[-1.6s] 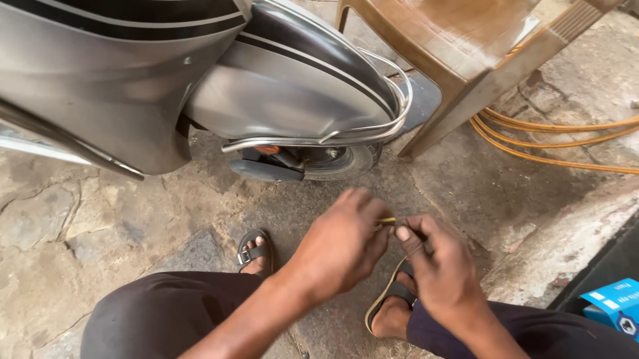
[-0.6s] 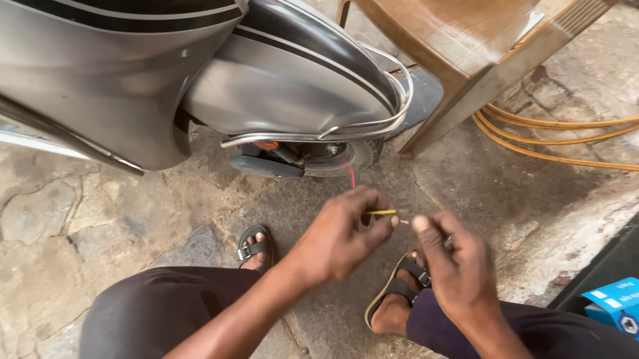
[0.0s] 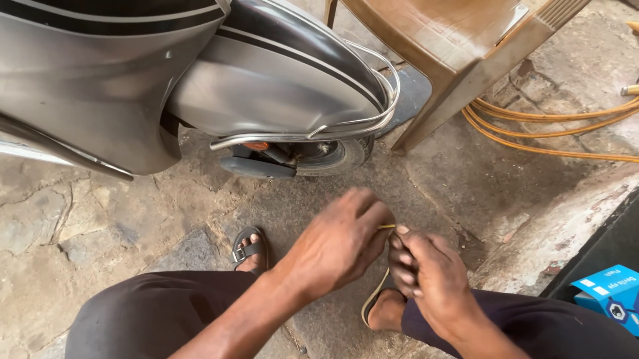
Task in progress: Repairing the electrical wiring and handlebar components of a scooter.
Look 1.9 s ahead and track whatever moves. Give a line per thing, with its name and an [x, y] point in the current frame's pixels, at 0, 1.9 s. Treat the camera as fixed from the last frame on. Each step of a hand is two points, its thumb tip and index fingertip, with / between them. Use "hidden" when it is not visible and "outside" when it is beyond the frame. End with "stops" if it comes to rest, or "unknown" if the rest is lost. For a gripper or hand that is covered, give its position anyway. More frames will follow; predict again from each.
left hand: [386, 232]/[381, 223] [406, 251]/[408, 260]
right hand: [406, 229]/[400, 247] outside

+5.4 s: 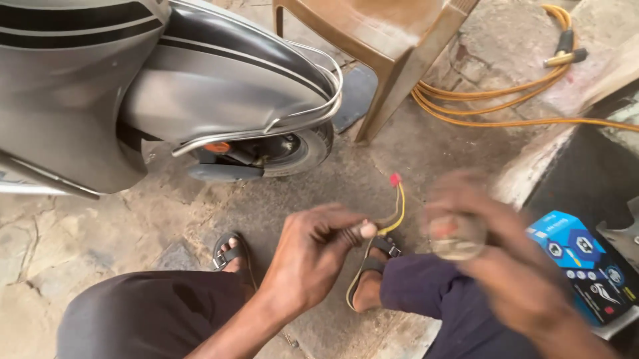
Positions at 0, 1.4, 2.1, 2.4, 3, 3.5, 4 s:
yellow, brown and red wires with pink connector: [391, 225] [374, 171] [382, 182] [374, 181] [361, 177] [342, 173] [369, 187]
black electrical tape roll: [457, 235] [385, 199] [356, 189] [353, 190] [366, 196] [368, 211] [364, 207]
left hand: [372, 229]/[377, 221] [369, 203]/[374, 200] [363, 213]/[362, 190] [362, 211]/[360, 190] [356, 207]/[361, 199] [336, 191]/[336, 176] [345, 198]/[341, 182]
right hand: [472, 248]/[452, 211] [376, 226]/[382, 180] [379, 209]/[379, 191] [381, 202]/[380, 188] [377, 208]/[374, 186] [375, 228]/[380, 218] [362, 223]/[369, 211]

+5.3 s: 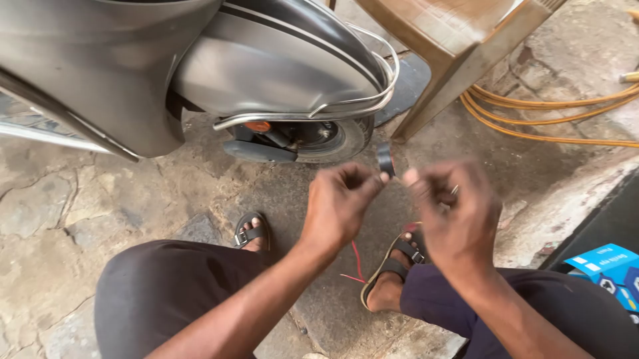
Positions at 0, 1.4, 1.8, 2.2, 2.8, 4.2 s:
yellow, brown and red wires with pink connector: [395, 179] [385, 179] [404, 166] [419, 165] [410, 161] [358, 144]
black electrical tape roll: [385, 161] [389, 148] [397, 146] [401, 176] [390, 148] [385, 169]
left hand: [382, 180]/[379, 185] [384, 169]/[382, 179] [388, 174]/[392, 189] [390, 167]/[383, 167] [390, 170]/[386, 184] [370, 161]/[366, 167]
right hand: [406, 178]/[416, 177] [399, 192]/[405, 186] [403, 179]/[421, 152] [400, 192]/[392, 192] [419, 178]/[415, 174] [376, 190]/[383, 163]

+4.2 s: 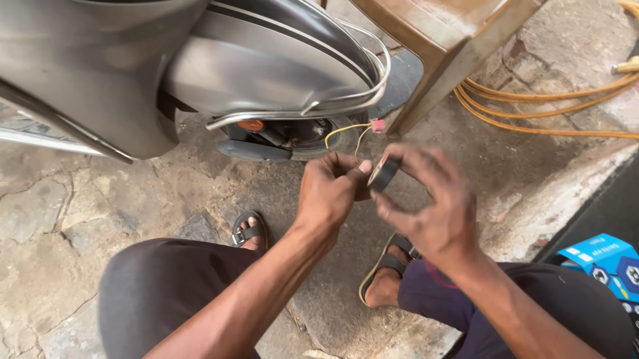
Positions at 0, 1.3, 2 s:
yellow, brown and red wires with pink connector: [356, 148] [361, 182] [345, 175]
black electrical tape roll: [383, 173] [385, 195] [371, 206]
left hand: [368, 164]/[364, 170] [386, 183]/[384, 171] [374, 182]/[370, 185]
right hand: [375, 193]/[382, 166] [406, 171]/[383, 181] [373, 221]/[386, 189]

